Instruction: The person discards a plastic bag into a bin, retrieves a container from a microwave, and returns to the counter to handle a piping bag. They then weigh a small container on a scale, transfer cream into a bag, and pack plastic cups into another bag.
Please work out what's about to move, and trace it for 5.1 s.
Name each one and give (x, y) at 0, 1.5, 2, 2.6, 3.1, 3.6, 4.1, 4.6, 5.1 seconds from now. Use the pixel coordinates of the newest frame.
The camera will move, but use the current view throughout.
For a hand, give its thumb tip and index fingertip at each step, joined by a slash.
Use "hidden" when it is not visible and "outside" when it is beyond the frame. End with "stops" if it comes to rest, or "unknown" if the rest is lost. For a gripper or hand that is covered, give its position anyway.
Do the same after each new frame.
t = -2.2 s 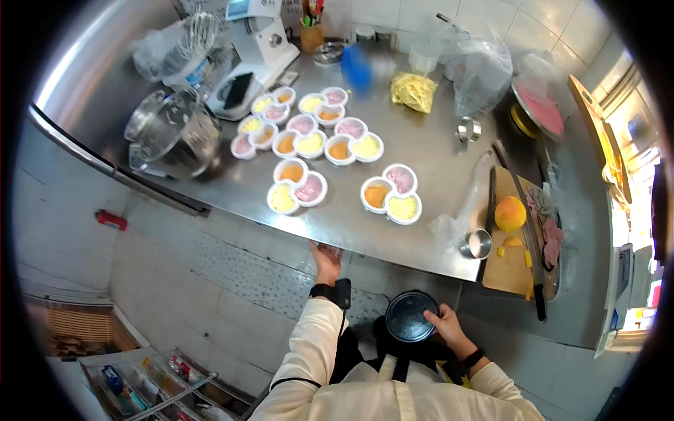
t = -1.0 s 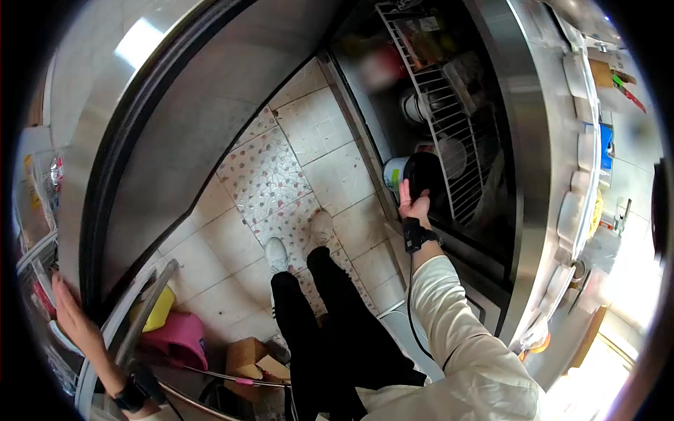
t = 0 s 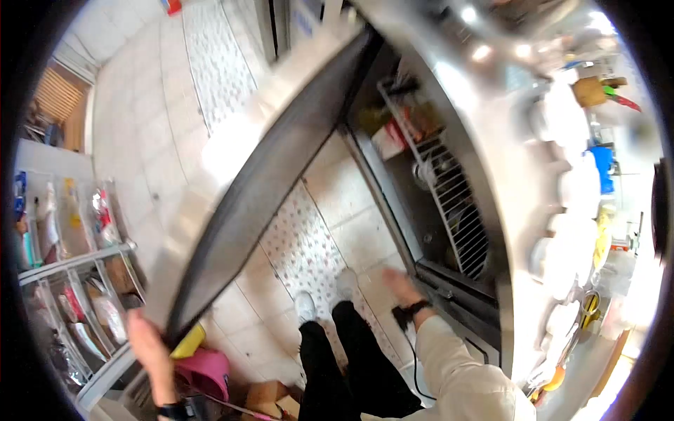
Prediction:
large steel mixing bowl: (483, 24) (483, 24) (483, 24) (483, 24) (483, 24) (492, 15) (511, 13) hidden hidden
left hand: (140, 316)/(143, 310) (44, 232)/(67, 206) outside outside outside unknown

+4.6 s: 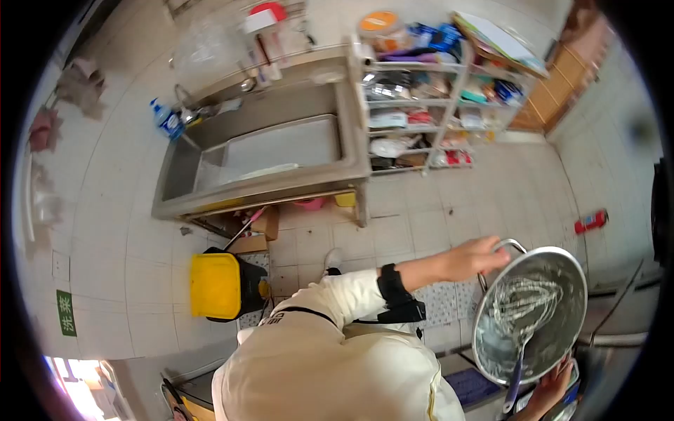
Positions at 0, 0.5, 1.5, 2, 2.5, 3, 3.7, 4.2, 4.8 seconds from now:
large steel mixing bowl: (530, 316) (267, 104) (260, 138) (260, 138) hidden hidden hidden hidden hidden
wire whisk attachment: (523, 305) (266, 112) (270, 107) hidden hidden hidden hidden hidden hidden
left hand: (507, 257)/(501, 254) (225, 104)/(233, 112) (218, 105)/(222, 107) (514, 126)/(512, 130) (578, 115)/(578, 118) (562, 75)/(561, 76) (510, 18)/(508, 18) outside outside
right hand: (571, 366)/(564, 355) (315, 77)/(316, 81) (348, 125)/(334, 138) (552, 201)/(549, 193) (560, 266)/(557, 270) (584, 137)/(583, 138) (541, 76)/(542, 79) (481, 13)/(482, 15) outside

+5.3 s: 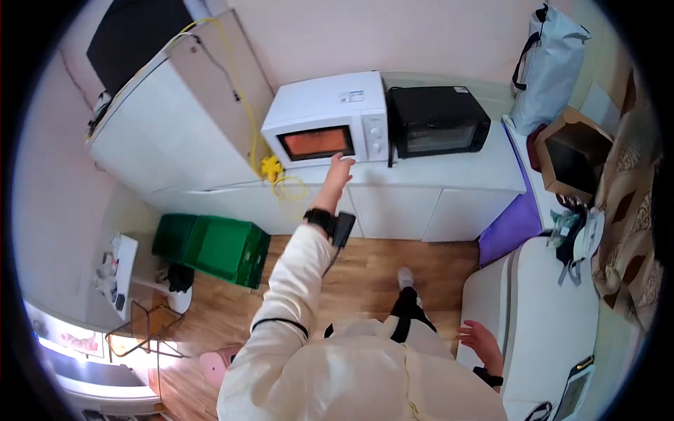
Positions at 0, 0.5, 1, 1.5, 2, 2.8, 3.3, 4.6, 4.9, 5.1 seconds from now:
white microwave door: (316, 143) (309, 154) (296, 181) (296, 181) (296, 181) (296, 181) (296, 181) hidden hidden hidden
chocolate piping bag: hidden hidden (314, 137) (314, 146) (325, 164) (293, 280) outside hidden hidden hidden
left hand: (351, 157)/(340, 151) (357, 169)/(348, 167) (284, 234)/(278, 230) (257, 221)/(262, 216) (300, 159)/(311, 156) (251, 303)/(275, 303) outside unknown
right hand: (475, 321)/(465, 320) (430, 205)/(426, 208) (316, 140)/(319, 129) (317, 142)/(314, 145) (365, 152)/(366, 157) (364, 182)/(373, 183) outside unknown

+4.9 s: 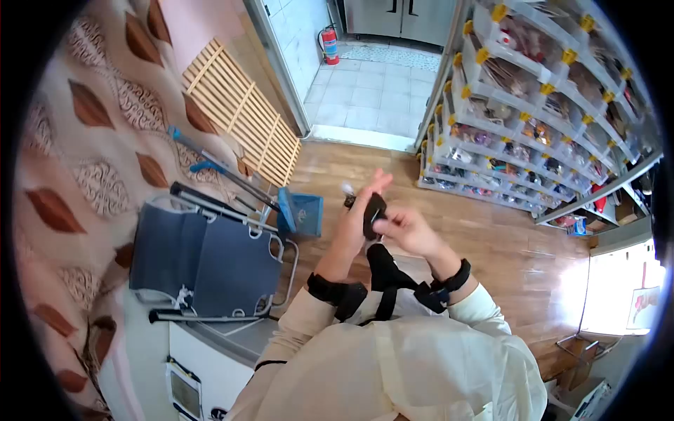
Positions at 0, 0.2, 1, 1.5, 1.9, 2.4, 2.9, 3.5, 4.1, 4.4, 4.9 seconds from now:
chocolate piping bag: (373, 215) (346, 122) (337, 15) (387, 1) outside (475, 8) (494, 6) (512, 8) stops
left hand: (367, 185)/(384, 172) (335, 95)/(348, 90) (335, 4)/(344, 6) outside outside (476, 2)/(481, 7) (498, 4)/(502, 8) (514, 4)/(517, 7) (510, 6)/(512, 7) stops
right hand: (377, 222)/(373, 221) (351, 117)/(348, 117) outside/(338, 5) outside outside (475, 2)/(480, 1) (499, 3)/(501, 2) (514, 5)/(514, 3) (517, 9)/(518, 8) (516, 9)/(516, 9) (511, 8)/(510, 7)

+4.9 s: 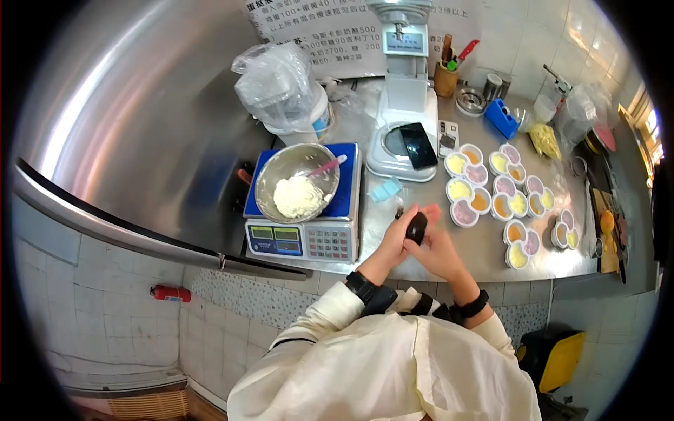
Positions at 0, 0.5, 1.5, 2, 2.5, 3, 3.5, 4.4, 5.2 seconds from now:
chocolate piping bag: (416, 227) (408, 217) (402, 220) (426, 223) (412, 223) stops
clear plastic bag of containers: (276, 86) (276, 86) (276, 86) (276, 86) (286, 79) (271, 53) (289, 66) (218, 292) (260, 395)
left hand: (412, 203)/(432, 204) (390, 201)/(408, 191) (388, 199)/(403, 183) (362, 190)/(361, 162) (266, 42)/(260, 40) (240, 1)/(245, 3) (255, 14)/(258, 8) (173, 281)/(173, 253) (211, 413)/(217, 408)
right hand: (413, 239)/(411, 226) (403, 223)/(404, 214) (401, 231)/(400, 219) (420, 237)/(421, 220) (451, 248)/(455, 233) (272, 82)/(301, 20) (297, 31)/(304, 28) (111, 289)/(95, 276) (265, 98)/(275, 98)

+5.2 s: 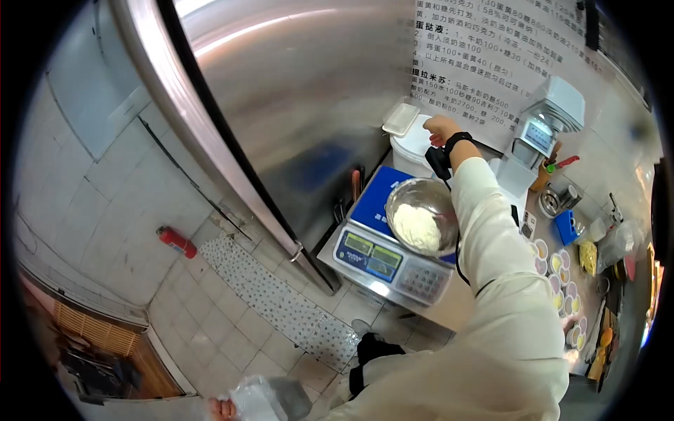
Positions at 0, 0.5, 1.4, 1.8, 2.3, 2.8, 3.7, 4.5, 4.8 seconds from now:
clear plastic bag of containers: (269, 400) (241, 388) (194, 360) (139, 352) (111, 316) (100, 314) (82, 342) (95, 408) hidden
long white tray with clear lid: (400, 118) (399, 120) (176, 304) (117, 314) (87, 296) (73, 296) (64, 338) hidden hidden
left hand: (208, 406)/(217, 401) (197, 358)/(203, 352) (160, 344)/(162, 334) (109, 335)/(121, 332) (89, 303)/(93, 307) (82, 310)/(84, 311) (70, 345)/(72, 345) unknown
right hand: (424, 121)/(427, 125) (405, 123)/(406, 127) (211, 330)/(205, 321) (130, 307)/(122, 302) (97, 276)/(92, 273) (81, 283)/(77, 280) (66, 324)/(64, 324) unknown

